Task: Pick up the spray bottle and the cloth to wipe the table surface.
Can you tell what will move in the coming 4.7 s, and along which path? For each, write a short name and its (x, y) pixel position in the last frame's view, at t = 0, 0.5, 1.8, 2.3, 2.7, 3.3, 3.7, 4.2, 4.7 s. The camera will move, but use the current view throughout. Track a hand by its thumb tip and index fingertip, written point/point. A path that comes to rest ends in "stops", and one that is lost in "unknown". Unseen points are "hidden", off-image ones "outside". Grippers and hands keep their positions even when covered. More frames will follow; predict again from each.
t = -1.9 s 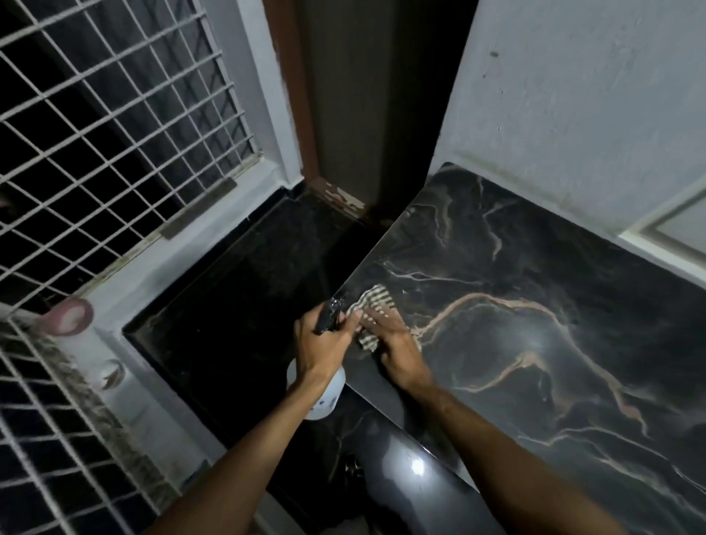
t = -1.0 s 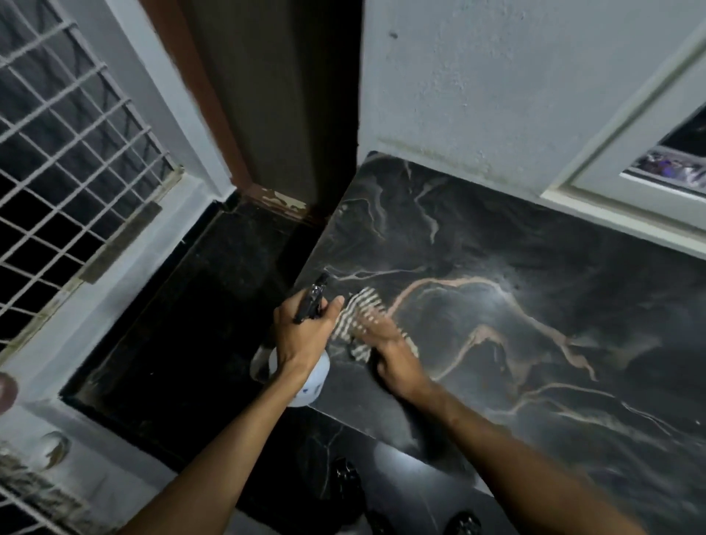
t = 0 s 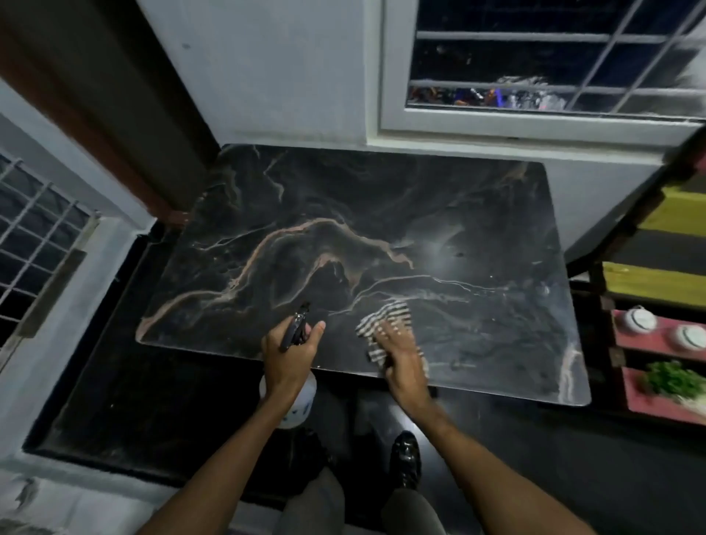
white spray bottle with black nozzle: (289, 373) (386, 397) (179, 291) (275, 294) (390, 307) (439, 314) (425, 293) (447, 337) (356, 371)
checkered cloth: (388, 330) (492, 322) (219, 240) (417, 245) (534, 298) (537, 269) (485, 234) (538, 316) (464, 341)
left hand: (322, 325)/(308, 343) (421, 349)/(403, 370) (203, 245)/(197, 253) (310, 255)/(293, 271) (437, 278)/(419, 286) (475, 281)/(461, 294) (451, 258)/(442, 269) (478, 296)/(469, 308) (390, 331)/(379, 345)
right hand: (389, 367)/(371, 333) (481, 363)/(469, 320) (213, 254)/(205, 248) (414, 272)/(408, 253) (526, 327)/(519, 300) (527, 295)/(524, 268) (478, 259)/(468, 234) (555, 361)/(526, 321) (459, 370)/(447, 337)

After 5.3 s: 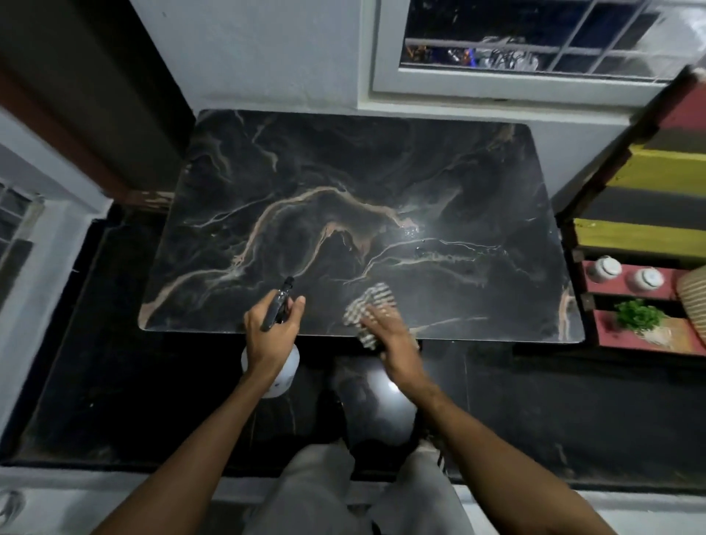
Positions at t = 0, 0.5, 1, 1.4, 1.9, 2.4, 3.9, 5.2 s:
white spray bottle with black nozzle: (272, 344) (395, 334) (507, 315) (510, 294) (430, 258) (352, 209) (436, 152) (377, 174)
checkered cloth: (373, 312) (524, 309) (569, 312) (557, 286) (516, 209) (391, 189) (490, 124) (452, 149)
left hand: (298, 297)/(288, 316) (426, 298)/(415, 312) (531, 281)/(526, 294) (527, 258)/(525, 270) (446, 214)/(445, 228) (371, 171)/(367, 186) (446, 123)/(444, 132) (392, 140)/(389, 150)
right hand: (381, 348)/(363, 314) (521, 345)/(511, 307) (562, 330)/(549, 310) (560, 316)/(541, 288) (507, 230)/(498, 209) (389, 208)/(377, 189) (484, 148)/(473, 126) (443, 173)/(429, 157)

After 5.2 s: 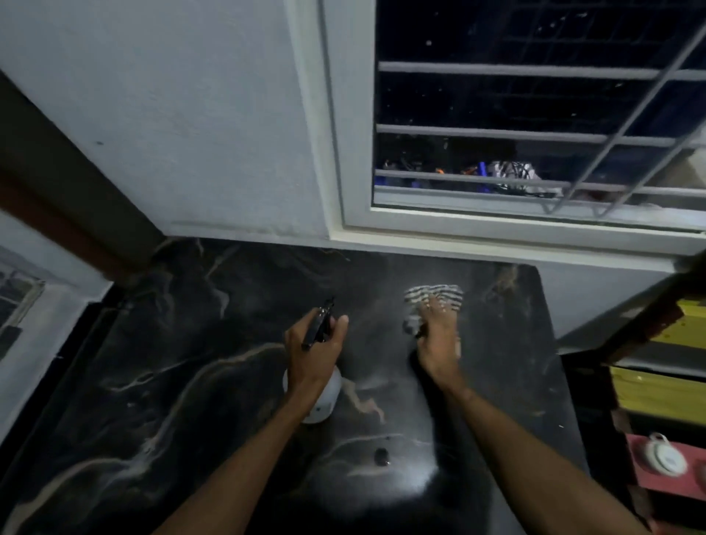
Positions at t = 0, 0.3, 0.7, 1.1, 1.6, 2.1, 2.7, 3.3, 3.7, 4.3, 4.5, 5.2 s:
white spray bottle with black nozzle: (313, 367) (215, 340) (135, 328) (78, 330) (36, 361) (51, 496) outside outside outside outside outside outside
checkered cloth: (434, 307) (344, 278) (230, 275) (183, 249) (131, 296) (194, 388) (137, 404) (89, 466) (180, 520) outside outside (422, 463)
left hand: (341, 318)/(333, 334) (246, 292)/(235, 310) (167, 280)/(155, 295) (104, 280)/(96, 295) (64, 306)/(51, 324) (80, 421)/(79, 441) outside outside outside outside (345, 534)/outside (298, 516)/outside
right hand: (420, 339)/(406, 311) (335, 304)/(326, 282) (231, 298)/(222, 280) (182, 271)/(178, 255) (140, 317)/(124, 305) (195, 422)/(177, 396) (139, 447)/(120, 416) (98, 517)/(71, 474) outside/(166, 526) outside/(430, 526) outside (405, 510)/(400, 454)

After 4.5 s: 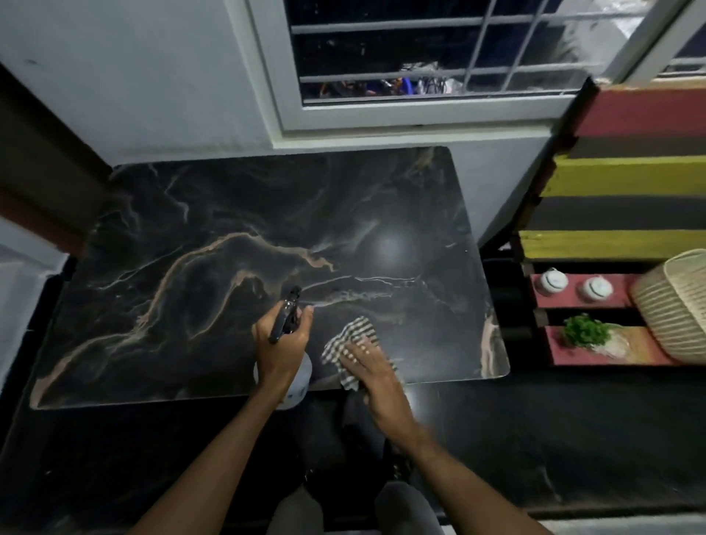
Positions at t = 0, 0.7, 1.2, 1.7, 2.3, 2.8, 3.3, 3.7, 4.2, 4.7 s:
white spray bottle with black nozzle: (284, 355) (247, 353) (137, 302) (114, 279) (218, 285) (272, 330) (357, 348) (406, 333) (469, 277) (703, 247)
checkered cloth: (354, 349) (365, 286) (218, 265) (240, 201) (305, 262) (369, 315) (458, 337) (477, 322) (540, 288) outside
left hand: (306, 310)/(296, 331) (271, 303)/(264, 322) (161, 255)/(153, 273) (137, 236)/(132, 250) (241, 245)/(235, 260) (292, 279)/(285, 298) (375, 296)/(369, 317) (424, 288)/(418, 307) (492, 235)/(487, 257) outside
right hand: (371, 392)/(344, 351) (358, 321)/(349, 285) (227, 289)/(213, 272) (240, 225)/(231, 206) (312, 289)/(292, 266) (380, 344)/(357, 316) (464, 369)/(444, 335) (484, 361)/(464, 320) (558, 323)/(539, 285) outside

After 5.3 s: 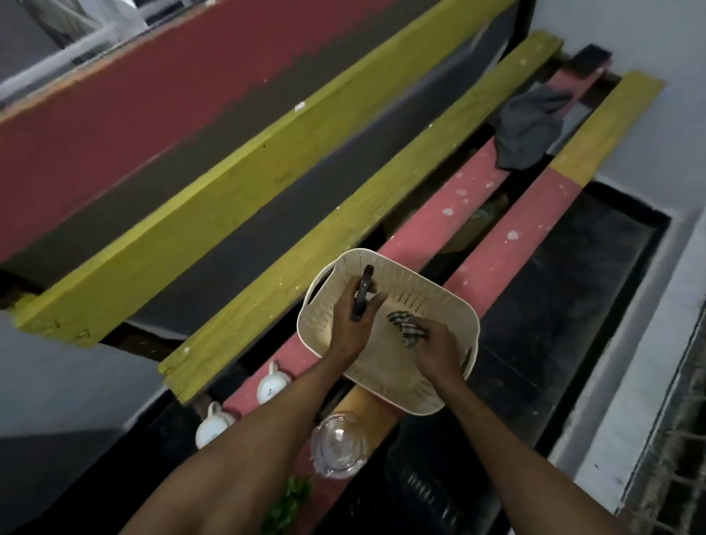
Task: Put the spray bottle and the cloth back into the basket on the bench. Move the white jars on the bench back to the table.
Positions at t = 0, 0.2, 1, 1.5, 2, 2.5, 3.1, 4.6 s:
white spray bottle with black nozzle: (351, 314) (345, 312) (340, 330) stops
checkered cloth: (409, 328) (406, 332) (407, 346) stops
small white jar with handle: (215, 429) (215, 429) (215, 429) (215, 429) (215, 433) outside hidden hidden
small white jar with handle: (274, 387) (274, 387) (274, 387) (274, 387) (272, 390) outside outside outside
left hand: (387, 291)/(378, 286) (384, 303)/(372, 285) (242, 387)/(254, 362) (198, 482)/(178, 448) (232, 440)/(208, 421) outside unknown
right hand: (415, 337)/(403, 322) (404, 345)/(393, 330) (355, 404)/(348, 379) (278, 436)/(289, 389) (265, 413)/(269, 366) outside/(14, 533) unknown

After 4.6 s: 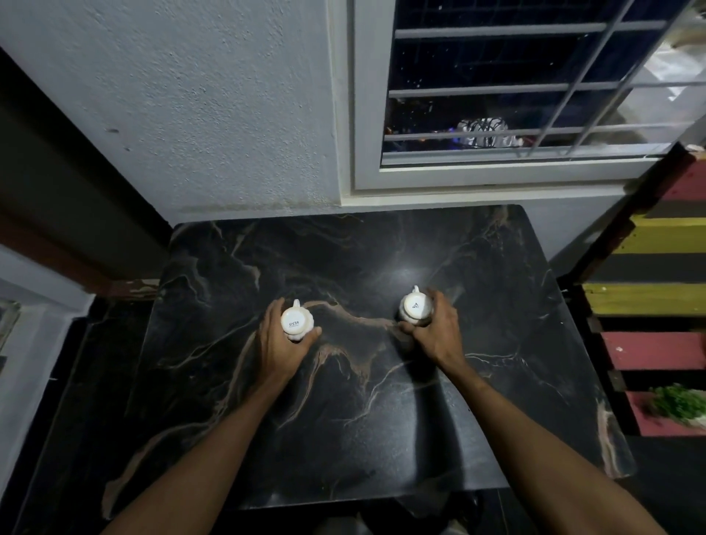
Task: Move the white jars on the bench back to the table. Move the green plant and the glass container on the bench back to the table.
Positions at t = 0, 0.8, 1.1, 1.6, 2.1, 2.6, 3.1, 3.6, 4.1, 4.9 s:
small green potted plant: (677, 404) (677, 404) (677, 404) (675, 403) (686, 401) (698, 372) (560, 280) (355, 253) (347, 256) (352, 251)
clear round glass container: (703, 412) (703, 412) (703, 412) outside outside outside (608, 345) (382, 371) (367, 392) (366, 392)
left hand: (320, 332)/(285, 303) (686, 359)/(671, 328) (687, 413)/(673, 370) (680, 421)/(669, 390) (678, 419)/(668, 393) (693, 394)/(678, 369) (564, 313)/(535, 279) (352, 284)/(341, 252) (341, 285)/(335, 256) (349, 282)/(341, 253)
right hand: (396, 326)/(424, 292) outside outside outside outside outside (628, 364)/(632, 353) (405, 381)/(401, 370) (390, 401)/(384, 380) (381, 404)/(383, 383)

